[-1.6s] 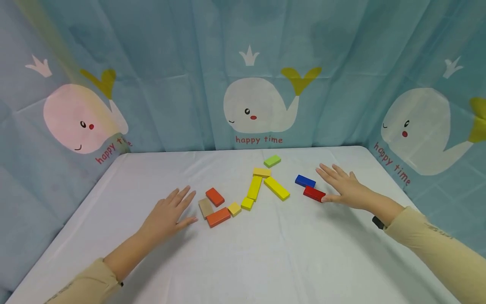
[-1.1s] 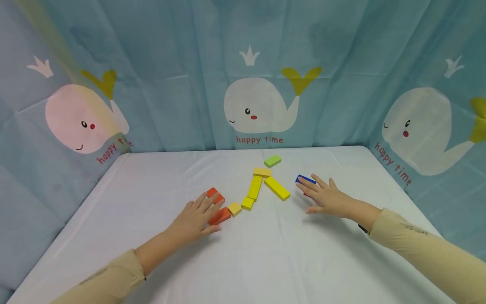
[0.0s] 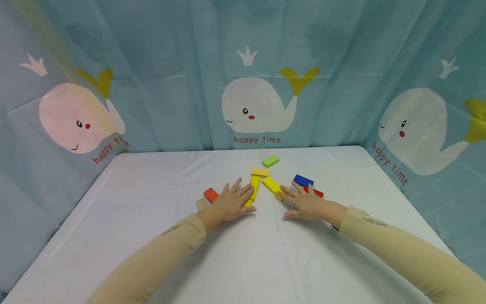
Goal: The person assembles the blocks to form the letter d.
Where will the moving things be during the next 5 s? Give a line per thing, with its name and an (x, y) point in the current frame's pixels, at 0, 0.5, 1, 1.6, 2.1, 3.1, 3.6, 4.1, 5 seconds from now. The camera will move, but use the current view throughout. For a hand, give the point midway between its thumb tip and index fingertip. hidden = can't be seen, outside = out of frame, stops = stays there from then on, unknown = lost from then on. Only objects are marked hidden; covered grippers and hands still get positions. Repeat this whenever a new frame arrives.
long yellow block: (274, 188) (274, 188) (274, 188) (275, 192) (275, 195) (269, 217) (269, 221) (269, 225) (268, 226)
right hand: (273, 206) (272, 197) (269, 192) (267, 196) (267, 198) (259, 223) (261, 228) (262, 234) unknown

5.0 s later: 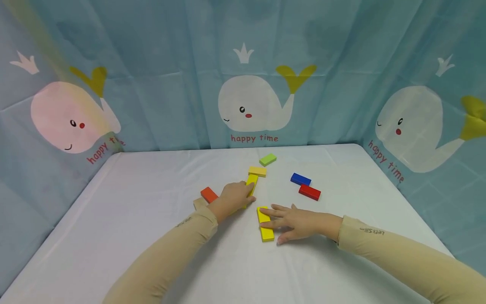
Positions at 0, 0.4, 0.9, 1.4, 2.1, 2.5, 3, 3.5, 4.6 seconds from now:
long yellow block: (251, 184) (257, 184) (260, 190) (261, 189) (260, 192) stops

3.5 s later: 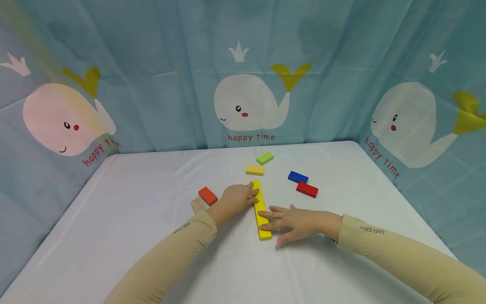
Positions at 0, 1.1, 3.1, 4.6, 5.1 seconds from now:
right hand: (260, 239) (274, 198) unknown

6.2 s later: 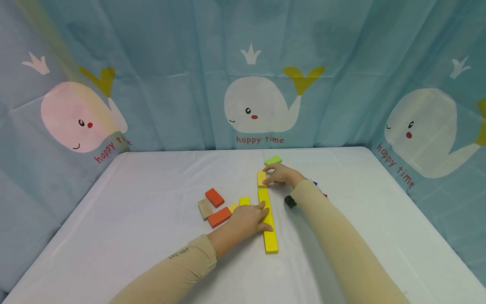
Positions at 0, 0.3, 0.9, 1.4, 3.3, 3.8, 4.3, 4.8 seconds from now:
light green block: (273, 160) (273, 160) (273, 160) (273, 160) (266, 162) (260, 166) stops
right hand: (256, 178) (255, 181) (255, 182) (255, 180) (261, 159) (256, 167) stops

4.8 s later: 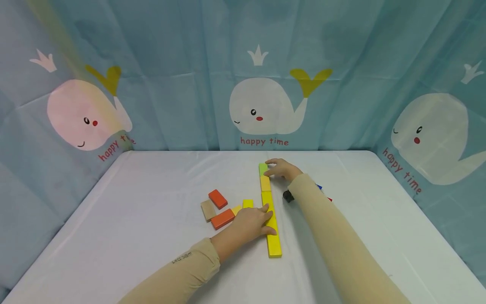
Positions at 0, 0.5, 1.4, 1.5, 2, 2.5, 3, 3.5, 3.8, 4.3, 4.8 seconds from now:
orange block: (222, 219) (222, 219) (222, 219) (222, 219) (222, 219) (222, 219) (226, 218) (228, 225) (248, 227) (252, 198) (254, 194)
small yellow square block: (248, 203) (248, 203) (248, 203) (248, 203) (248, 203) (248, 203) (248, 203) (248, 203) (248, 203) (248, 187) (249, 184)
left hand: (268, 226) (268, 227) (268, 230) (267, 229) (240, 218) (207, 214) (214, 224) (220, 229) (238, 231) (244, 204) (247, 197)
right hand: (258, 170) (258, 170) (265, 177) (266, 183) (262, 224) (262, 229) unknown

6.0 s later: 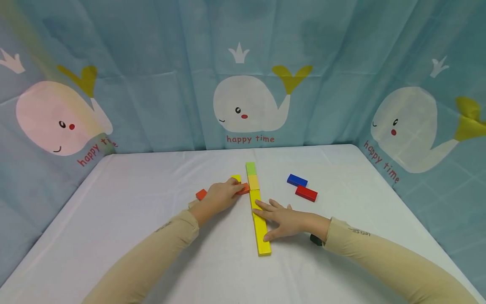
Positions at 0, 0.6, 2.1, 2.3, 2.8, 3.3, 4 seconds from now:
red-orange block: (201, 195) (201, 195) (206, 198) (206, 194) (219, 215) (221, 201) (222, 199)
small pale yellow square block: (222, 205) (222, 205) (222, 205) (222, 205) (222, 205) (220, 190) (219, 186)
left hand: (235, 193) (206, 198) (193, 197) (191, 197) (206, 218) (212, 206) (215, 205)

